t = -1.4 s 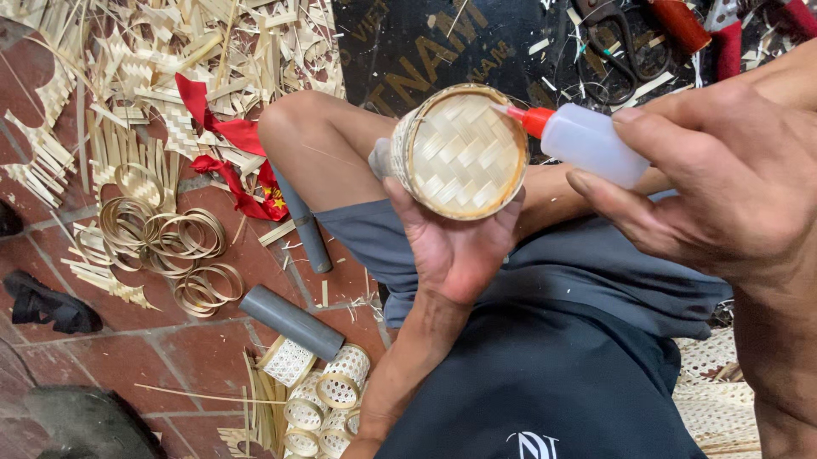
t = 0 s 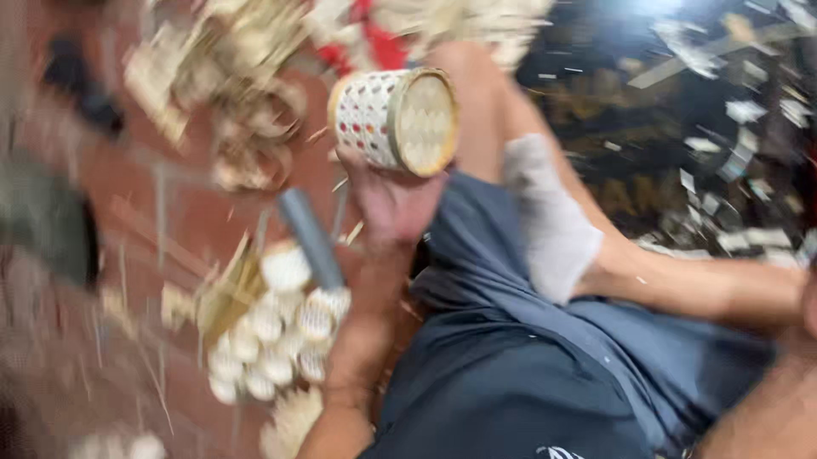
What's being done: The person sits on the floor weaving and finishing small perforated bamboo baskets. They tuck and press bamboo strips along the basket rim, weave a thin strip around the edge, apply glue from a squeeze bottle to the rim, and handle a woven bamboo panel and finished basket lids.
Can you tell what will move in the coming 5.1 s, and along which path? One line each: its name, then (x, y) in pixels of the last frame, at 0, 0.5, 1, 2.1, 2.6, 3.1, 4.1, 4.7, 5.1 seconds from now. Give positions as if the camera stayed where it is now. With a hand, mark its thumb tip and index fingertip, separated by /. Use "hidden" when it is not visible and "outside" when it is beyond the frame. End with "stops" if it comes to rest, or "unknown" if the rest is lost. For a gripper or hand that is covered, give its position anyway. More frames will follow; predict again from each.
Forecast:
small perforated bamboo basket: (393, 121) (284, 297) hidden hidden hidden hidden hidden hidden hidden
perforated woven bamboo panel: hidden hidden hidden hidden hidden outside outside (552, 75) (539, 51)
dark metal scissors: (805, 185) (805, 185) (805, 185) (805, 185) (805, 185) (805, 185) hidden outside outside
left hand: (343, 156)/(390, 109) (280, 307)/(251, 279) (342, 315)/(324, 279) (576, 111)/(577, 84) (574, 103)/(573, 76) (524, 106)/(525, 81) (611, 145)/(643, 90) (607, 106)/(637, 105) (620, 70)/(671, 71)

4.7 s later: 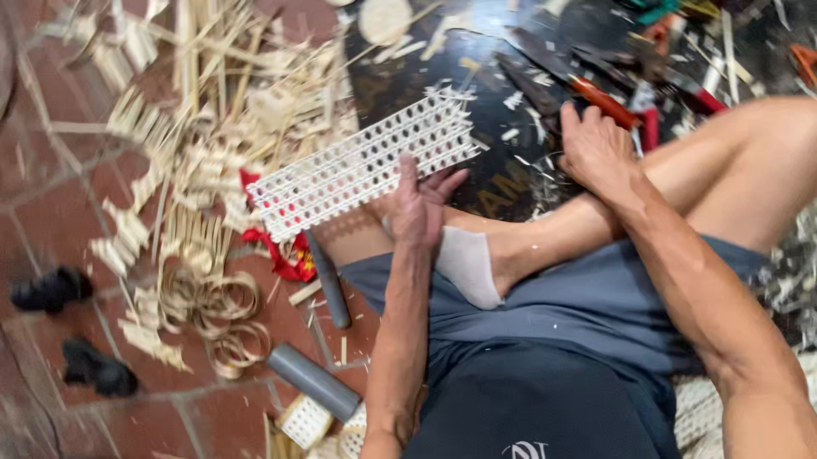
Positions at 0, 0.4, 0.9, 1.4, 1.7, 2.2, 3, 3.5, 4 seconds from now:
perforated woven bamboo panel: (364, 163) (336, 161) (345, 186) (351, 213) (353, 228) (357, 250) (389, 238) (394, 215) (390, 192)
dark metal scissors: (543, 105) (550, 121) (506, 205) (502, 199) (494, 208) (491, 223) (538, 221) (539, 183) (511, 119)
left hand: (404, 157)/(422, 144) (376, 142)/(405, 122) (395, 172)/(450, 146) (406, 200)/(453, 182) (413, 213)/(453, 196) (418, 233)/(445, 212) (455, 236)/(480, 221) (447, 221)/(473, 205) (444, 193)/(453, 188)
right hand: (555, 144)/(564, 102) (545, 147)/(554, 134) (500, 247)/(491, 189) (500, 255)/(494, 211) (493, 250)/(484, 218) (480, 254)/(477, 231) (515, 265)/(508, 229) (528, 226)/(523, 198) (534, 148)/(534, 105)

